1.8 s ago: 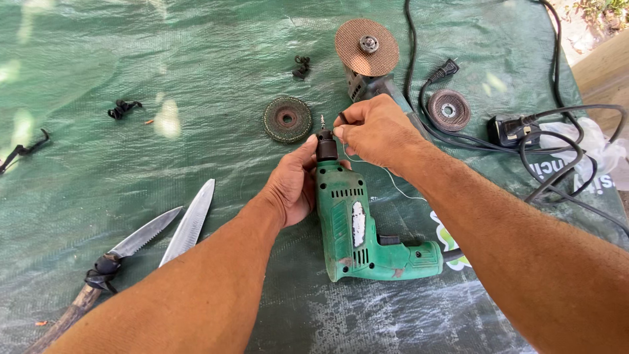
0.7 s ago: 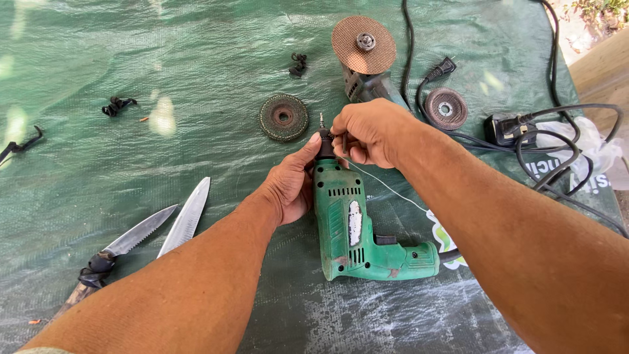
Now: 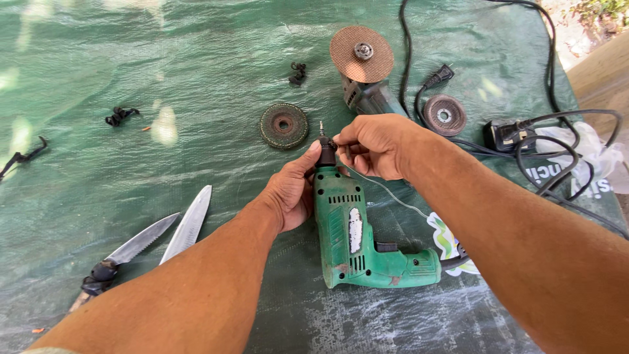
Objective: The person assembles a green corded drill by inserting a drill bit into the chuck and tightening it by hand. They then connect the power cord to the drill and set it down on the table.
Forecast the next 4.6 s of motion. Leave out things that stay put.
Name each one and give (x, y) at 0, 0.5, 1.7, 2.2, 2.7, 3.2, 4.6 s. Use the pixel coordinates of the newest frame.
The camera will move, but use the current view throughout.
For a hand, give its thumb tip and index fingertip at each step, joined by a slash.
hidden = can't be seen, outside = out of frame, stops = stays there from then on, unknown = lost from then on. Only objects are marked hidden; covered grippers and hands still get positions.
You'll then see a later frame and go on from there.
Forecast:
metal chuck key on a string: (338, 148) (343, 144) (357, 128) (334, 139) (334, 136) (340, 150) (362, 138)
right hand: (333, 138)/(334, 145) (334, 138)/(342, 148) (346, 126)/(348, 140) (335, 149)/(333, 143) (335, 145)/(339, 145) (336, 141)/(341, 153) (354, 134)/(355, 141)

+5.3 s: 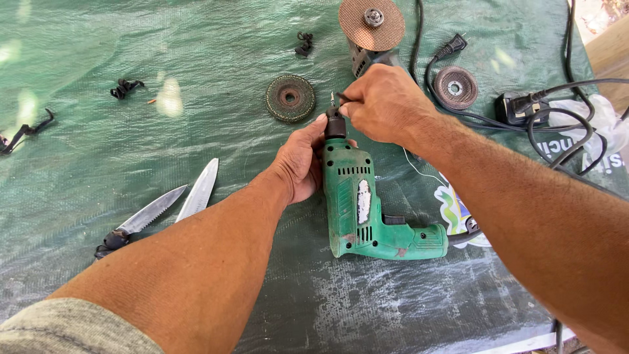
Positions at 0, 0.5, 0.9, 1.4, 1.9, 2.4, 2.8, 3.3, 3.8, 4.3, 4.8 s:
green corded drill: (354, 200) (354, 202) (356, 202) (358, 202) (360, 202) (359, 203) (358, 204) (349, 205) (361, 210) (374, 216) (379, 209)
metal chuck key on a string: (344, 100) (348, 122) (340, 108) (343, 106) (356, 118) (339, 112) (354, 106) (350, 106) (367, 118) (381, 144) (381, 144)
angle grinder with brown disc: (378, 60) (378, 60) (378, 60) (378, 60) (378, 60) (378, 60) (378, 60) (378, 60) (378, 60) (391, 77) (412, 53)
left hand: (322, 113)/(349, 135) (322, 114)/(343, 130) (323, 113)/(346, 129) (325, 114)/(346, 129) (329, 112)/(345, 129) (331, 118)/(347, 130) (335, 110)/(351, 131) (330, 107)/(348, 132) (340, 117)/(361, 143) (379, 127)/(372, 156) (382, 124)/(373, 151)
right hand: (348, 111)/(346, 110) (341, 107)/(342, 120) (343, 118)/(340, 114) (346, 115)/(341, 114) (345, 108)/(351, 119) (338, 117)/(337, 111) (346, 109)/(346, 124) (338, 108)/(342, 124) (364, 123)/(370, 134) (392, 109)/(407, 77) (395, 98)/(432, 80)

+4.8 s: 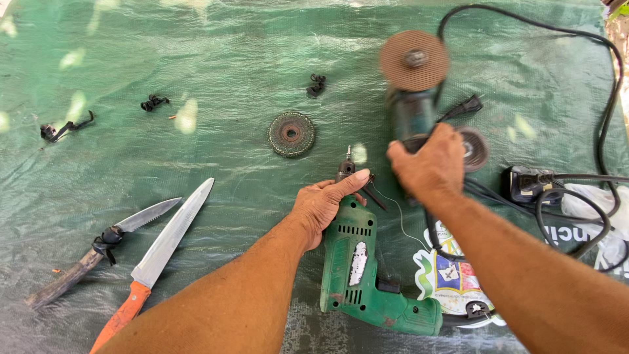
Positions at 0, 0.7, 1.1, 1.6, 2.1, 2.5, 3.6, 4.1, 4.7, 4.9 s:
metal chuck key on a string: (371, 191) (371, 191) (368, 183) (391, 168) (373, 154) (361, 158) (376, 164) (380, 159) stops
angle grinder with brown disc: (414, 111) (456, 109) stops
left hand: (367, 176)/(358, 199) (362, 176)/(356, 200) (361, 175)/(355, 201) (338, 165)/(356, 186) (337, 162)/(356, 193) (338, 167)/(358, 187) (343, 169)/(363, 183) (341, 164)/(361, 182) (350, 160)/(367, 177) (350, 170)/(360, 180)
right hand: (395, 149)/(436, 137) (371, 181)/(399, 158) (365, 195)/(373, 176) (385, 170)/(381, 169) (372, 160)/(369, 155) (359, 167)/(355, 161) (371, 164)/(367, 163) (376, 159)/(371, 156) stops

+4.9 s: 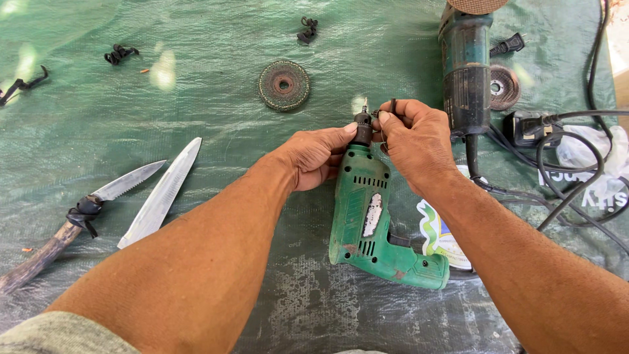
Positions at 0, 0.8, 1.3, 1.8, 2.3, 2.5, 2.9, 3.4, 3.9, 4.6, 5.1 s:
metal chuck key on a string: (390, 113) (405, 123) (411, 127) (404, 139) (402, 139) (401, 137) stops
left hand: (356, 125)/(365, 137) (367, 126)/(374, 131) (372, 121)/(374, 135) (358, 122)/(365, 133) (350, 109)/(364, 123) (354, 123)/(362, 122) (359, 108)/(366, 124) (357, 125)/(366, 132) (369, 131)/(366, 133) (369, 123)/(368, 140) (357, 118)/(370, 139)
right hand: (383, 114)/(377, 112) (401, 123)/(403, 124) (409, 125)/(404, 129) (417, 124)/(405, 128) (413, 123)/(401, 127) (411, 122)/(401, 125) (412, 123)/(400, 126) (411, 122)/(398, 125) (408, 123)/(397, 127) stops

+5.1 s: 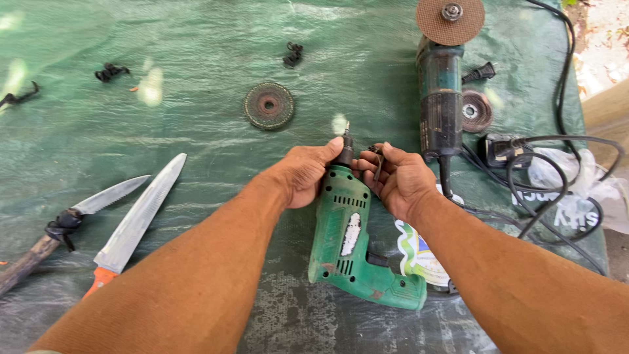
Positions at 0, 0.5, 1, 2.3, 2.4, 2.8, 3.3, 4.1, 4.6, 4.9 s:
left hand: (339, 139)/(352, 158) (344, 133)/(357, 159) (355, 140)/(357, 157) (354, 146)/(354, 158) (361, 151)/(346, 155) (356, 155)/(348, 151) (358, 150)/(361, 154) (346, 155)/(345, 158) (352, 158)/(351, 161) (359, 165)/(323, 149)

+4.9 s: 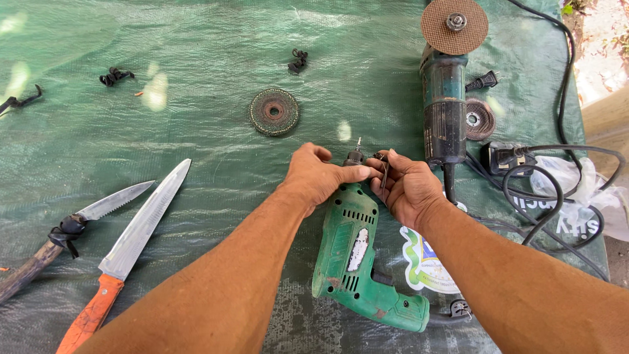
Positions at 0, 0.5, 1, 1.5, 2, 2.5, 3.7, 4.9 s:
left hand: (364, 173)/(327, 156) (372, 174)/(353, 166) (364, 168)/(356, 168) (358, 165)/(356, 166) (361, 165)/(357, 166) (374, 176)/(350, 165) (354, 156)/(356, 160) (358, 162)/(339, 153)
right hand: (393, 151)/(382, 156) (393, 151)/(382, 156) (392, 151)/(381, 156) (392, 151)/(381, 155) (394, 151)/(383, 155) (391, 149)/(382, 153) (374, 151)/(370, 157) (374, 155)/(374, 156)

